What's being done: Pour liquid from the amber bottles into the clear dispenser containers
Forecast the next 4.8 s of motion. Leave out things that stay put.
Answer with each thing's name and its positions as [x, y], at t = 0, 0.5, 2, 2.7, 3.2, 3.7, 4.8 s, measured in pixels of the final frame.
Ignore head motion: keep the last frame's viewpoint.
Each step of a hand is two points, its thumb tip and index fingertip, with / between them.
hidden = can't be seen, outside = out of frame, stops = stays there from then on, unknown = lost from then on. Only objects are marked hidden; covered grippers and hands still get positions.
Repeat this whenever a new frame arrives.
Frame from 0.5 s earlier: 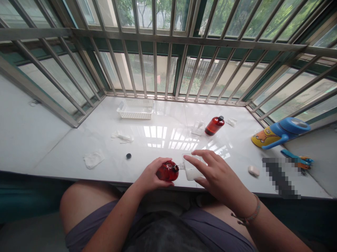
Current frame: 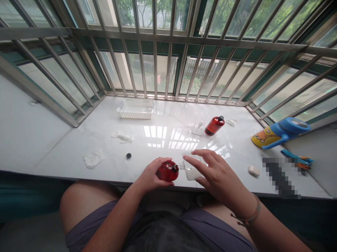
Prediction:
clear square dispenser container: [193, 168] [193, 167] [191, 165] [190, 164] [189, 164] stops
right hand: [200, 172]/[185, 158] [201, 170]/[184, 158] [200, 167]/[181, 160] [198, 166]/[181, 160] [198, 167]/[179, 162] [198, 167]/[178, 163] [191, 168]/[179, 158]

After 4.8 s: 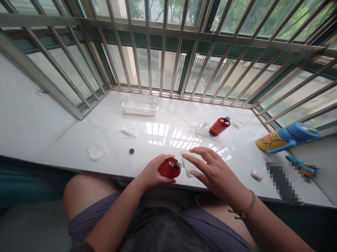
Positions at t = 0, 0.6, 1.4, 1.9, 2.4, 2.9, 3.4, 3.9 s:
left hand: [175, 183]/[174, 157] [175, 183]/[174, 157] [175, 183]/[174, 157] [174, 183]/[174, 157] [175, 183]/[173, 157] [181, 178]/[173, 156] stops
right hand: [195, 167]/[183, 156] [196, 171]/[182, 153] [193, 172]/[178, 152] [193, 171]/[181, 155] [193, 170]/[183, 152] [194, 172]/[189, 149] [194, 170]/[185, 149] [192, 170]/[182, 150]

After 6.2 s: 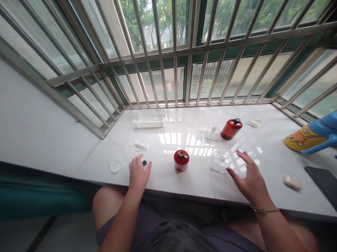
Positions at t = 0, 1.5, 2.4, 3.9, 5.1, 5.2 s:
clear square dispenser container: [220, 162] [220, 162] [220, 162] [220, 162] [199, 186] [199, 185]
black bottle cap: [144, 163] [181, 154] stops
white dispenser pump: [141, 146] [141, 146] [141, 146] [143, 145] [202, 180] [201, 181]
left hand: [150, 162]/[145, 155] [187, 165]/[183, 148] [190, 163]/[183, 149] [143, 145]/[143, 142] [204, 193]/[201, 174] [204, 209]/[198, 168]
right hand: [227, 169]/[238, 153] [183, 157]/[178, 151] [189, 166]/[193, 156] [217, 165]/[228, 153] [197, 191]/[206, 173] [195, 194]/[206, 173]

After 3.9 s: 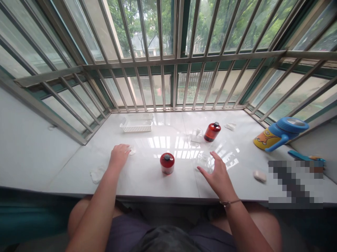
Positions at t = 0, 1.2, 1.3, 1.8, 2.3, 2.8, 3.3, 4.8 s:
clear square dispenser container: [204, 162] [183, 186] [183, 186] [178, 185] [175, 183] [175, 182] [175, 182] [196, 151]
white dispenser pump: [130, 150] [185, 180] [185, 182] [187, 174] [185, 174] [185, 176] [184, 174] [199, 146]
left hand: [130, 150]/[130, 147] [187, 193]/[185, 175] [187, 208]/[182, 169] [182, 198]/[176, 173] [181, 195]/[173, 172] [181, 194]/[173, 172] [181, 195]/[173, 172] [163, 172]/[161, 175]
right hand: [200, 166]/[209, 154] [182, 192]/[190, 173] [180, 195]/[189, 174] [190, 194]/[193, 171] [197, 194]/[196, 170] [198, 190]/[200, 178] [195, 189]/[202, 187] [198, 146]/[205, 150]

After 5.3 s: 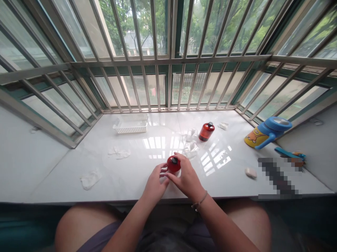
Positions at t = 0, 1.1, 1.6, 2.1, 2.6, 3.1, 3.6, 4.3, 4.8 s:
amber bottle: [173, 166] [206, 152] [206, 152] [206, 152] [206, 152] [206, 152] [217, 150] [214, 138] [214, 138]
black bottle cap: [174, 161] [226, 145] [226, 145] [226, 145] [226, 145] [226, 145] [226, 144] [219, 131] [219, 131]
amber bottle: [206, 132] [206, 132] [206, 132] [183, 137] [167, 141] [162, 152] [162, 152] [162, 152] [169, 148]
clear square dispenser container: [191, 137] [189, 137] [149, 144] stops
white dispenser pump: [193, 131] [191, 132] [148, 138] stops
left hand: [169, 176]/[168, 165] [169, 186]/[168, 192] [155, 176]/[155, 181] [154, 175]/[154, 179] [156, 177]/[156, 182] [152, 175]/[152, 180] [156, 166]/[155, 162] [157, 150]/[153, 144] [156, 143]/[157, 138]
right hand: [171, 171]/[175, 157] [191, 131]/[193, 128] [172, 132]/[173, 127] unknown

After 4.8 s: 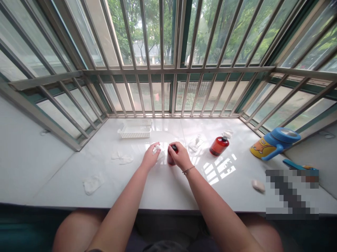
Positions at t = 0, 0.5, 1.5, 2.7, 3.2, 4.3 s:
amber bottle: [172, 155] [190, 186] stops
clear square dispenser container: [157, 152] [149, 180] [150, 182] [153, 180] stops
white dispenser pump: [156, 148] [145, 177] [143, 185] [145, 182] [143, 183] [118, 189]
left hand: [160, 150]/[160, 144] [150, 176]/[151, 170] [157, 176]/[150, 171] [157, 177]/[151, 172] [159, 177]/[155, 169] [143, 167]/[142, 161]
right hand: [170, 148]/[170, 147] [191, 179]/[188, 178] stops

